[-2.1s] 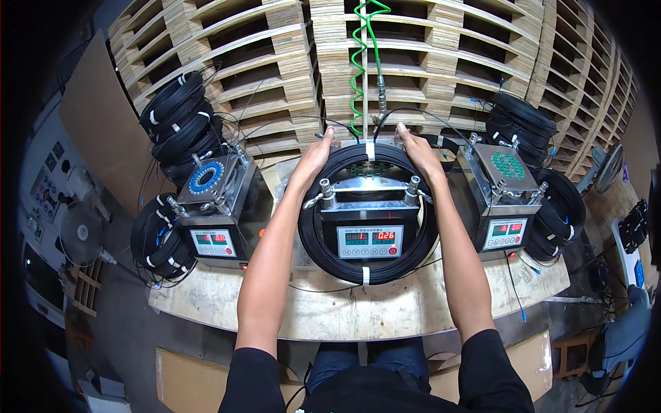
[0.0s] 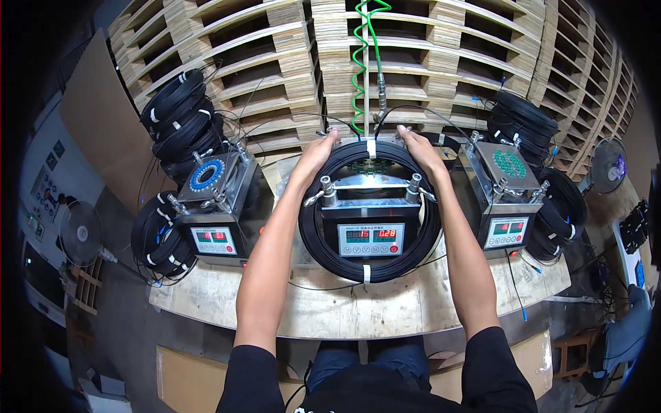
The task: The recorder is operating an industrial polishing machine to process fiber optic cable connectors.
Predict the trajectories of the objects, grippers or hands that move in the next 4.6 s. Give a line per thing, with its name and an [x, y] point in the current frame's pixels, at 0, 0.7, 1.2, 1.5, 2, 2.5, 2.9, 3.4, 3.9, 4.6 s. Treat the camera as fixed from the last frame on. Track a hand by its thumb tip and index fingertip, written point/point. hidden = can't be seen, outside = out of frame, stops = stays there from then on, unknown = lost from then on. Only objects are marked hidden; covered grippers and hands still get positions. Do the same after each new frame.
left hand: [336, 129]/[338, 143] [335, 134]/[338, 142] [339, 136]/[343, 144] [339, 135]/[341, 143] [337, 129]/[337, 143] [325, 119]/[330, 129] [325, 120]/[329, 129] [326, 123]/[329, 129] stops
right hand: [400, 125]/[400, 134] [400, 124]/[399, 131] [405, 122]/[404, 134] [407, 121]/[399, 135] [407, 121]/[402, 137] [421, 118]/[408, 129] [417, 121]/[413, 133] [404, 121]/[410, 134] [406, 122]/[404, 126] [384, 128]/[388, 130]

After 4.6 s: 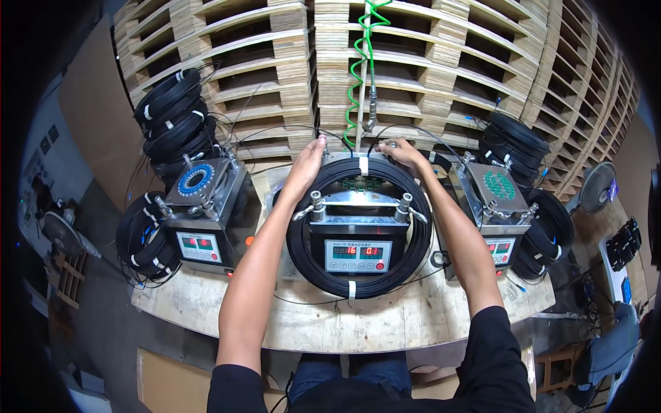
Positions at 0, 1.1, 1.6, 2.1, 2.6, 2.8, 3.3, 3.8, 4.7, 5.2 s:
left hand: [325, 138]/[323, 140] [321, 139]/[326, 141] [317, 138]/[322, 143] [321, 129]/[335, 145] [307, 152]/[307, 152] [310, 204]/[306, 193] [313, 213]/[302, 212] [309, 213]/[297, 215] [345, 211]/[307, 177] [345, 214]/[311, 174]
right hand: [379, 144]/[383, 146] [405, 145]/[403, 154] [395, 145]/[397, 151] [396, 146]/[397, 152] [401, 145]/[401, 147] [407, 154]/[408, 152] [428, 196]/[425, 185] [429, 197]/[424, 185] [424, 211]/[427, 224] [416, 221]/[428, 210]

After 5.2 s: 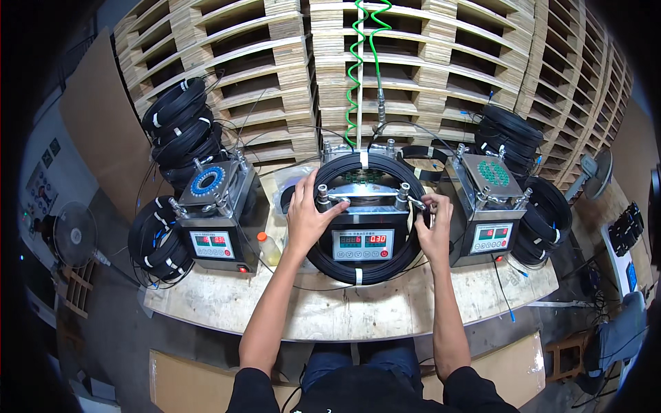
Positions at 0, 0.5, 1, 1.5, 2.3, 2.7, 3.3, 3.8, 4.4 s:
coiled black fiber cable with white tape: [362, 219] [362, 219] [362, 219] [362, 219] [363, 216] [361, 215] [364, 204] [364, 207] [365, 211]
left hand: [348, 206]/[316, 170] [348, 204]/[316, 170] [343, 203]/[313, 170] [348, 144]/[344, 136] [354, 162]/[351, 156] [354, 158]/[357, 151] [368, 125]/[363, 136] [341, 150]/[349, 143] [321, 175]/[334, 158]
right hand: [414, 210]/[425, 199] [392, 215]/[399, 209] [371, 194]/[381, 188] [372, 154]/[370, 156] [374, 160]/[368, 159] [371, 163]/[376, 156] [371, 136]/[364, 129] [393, 139]/[392, 132] [410, 171]/[392, 160]

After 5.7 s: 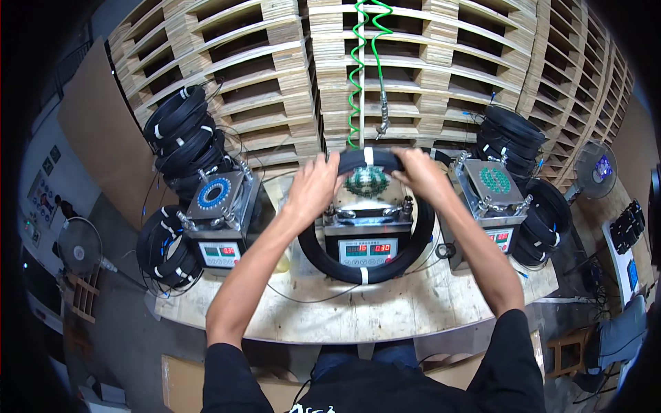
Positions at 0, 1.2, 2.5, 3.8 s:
coiled black fiber cable with white tape: [366, 216] [363, 334] stops
square metal polishing fixture with green sockets: [367, 184] [367, 184] [369, 162] [326, 144]
left hand: [345, 176]/[332, 157] [350, 298]/[337, 288] [339, 178]/[341, 165] [323, 173]/[315, 195]
right hand: [396, 175]/[394, 155] [382, 294]/[388, 282] [394, 137]/[395, 145] [382, 112]/[386, 111]

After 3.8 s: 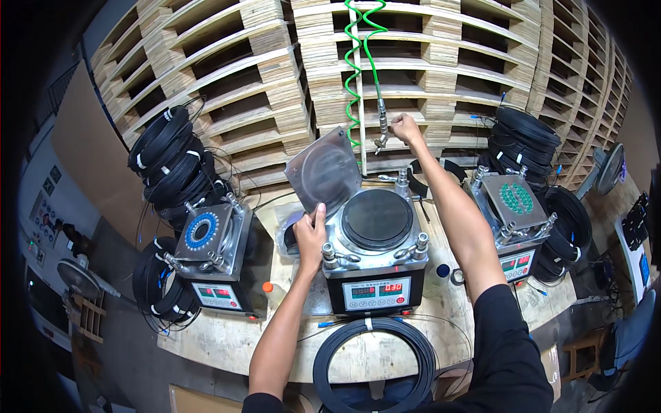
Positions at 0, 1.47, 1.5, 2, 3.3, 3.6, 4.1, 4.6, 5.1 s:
metal spray gun on green hose: [382, 130] [458, 208] [461, 205] [442, 210] [402, 185] [469, 207] [495, 256] [460, 223] [422, 205]
round black polishing pad: [378, 216] [378, 216] [378, 216] [378, 216] [378, 216] [378, 216] [386, 215] [368, 193] [358, 188]
left hand: [324, 205]/[317, 229] [333, 207]/[328, 220] [333, 206]/[328, 219] [331, 206]/[324, 224] [331, 206]/[325, 222] [324, 200]/[305, 191] [389, 239]/[393, 219] [357, 213]/[371, 187] [348, 210]/[347, 194]
right hand: [389, 124]/[393, 122] [437, 213]/[436, 196] [440, 208]/[438, 193] [422, 212]/[417, 199] [392, 185]/[383, 175] [452, 206]/[445, 196] [481, 254]/[476, 242] [441, 230]/[434, 220] [410, 207]/[403, 194]

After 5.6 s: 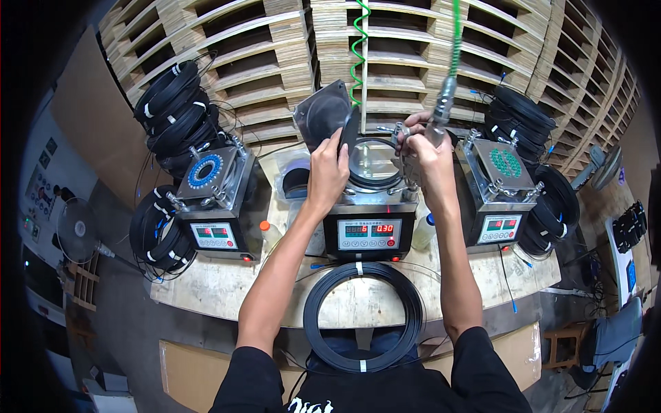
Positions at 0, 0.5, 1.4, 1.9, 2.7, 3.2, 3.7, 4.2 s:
metal spray gun on green hose: [430, 136] [438, 137] [464, 157] [403, 98] [383, 83] stops
round black polishing pad: [350, 132] [348, 132] [376, 158] stops
plastic bottle with blue cap: [424, 232] [424, 232] [424, 232] [424, 232] [424, 232] [433, 219] [395, 153] [363, 134]
left hand: [345, 146]/[343, 130] [343, 145]/[339, 129] [368, 177]/[372, 162] [309, 139]/[303, 136] [316, 153]/[314, 170] [318, 153]/[314, 169] [323, 154]/[318, 167] [325, 154]/[320, 169]
right hand: [413, 133]/[408, 120] [425, 140]/[419, 123] [451, 161]/[448, 146] [394, 86]/[397, 88] [433, 158]/[429, 145] [424, 231]/[440, 212] [421, 158]/[399, 137] [387, 127]/[373, 122]

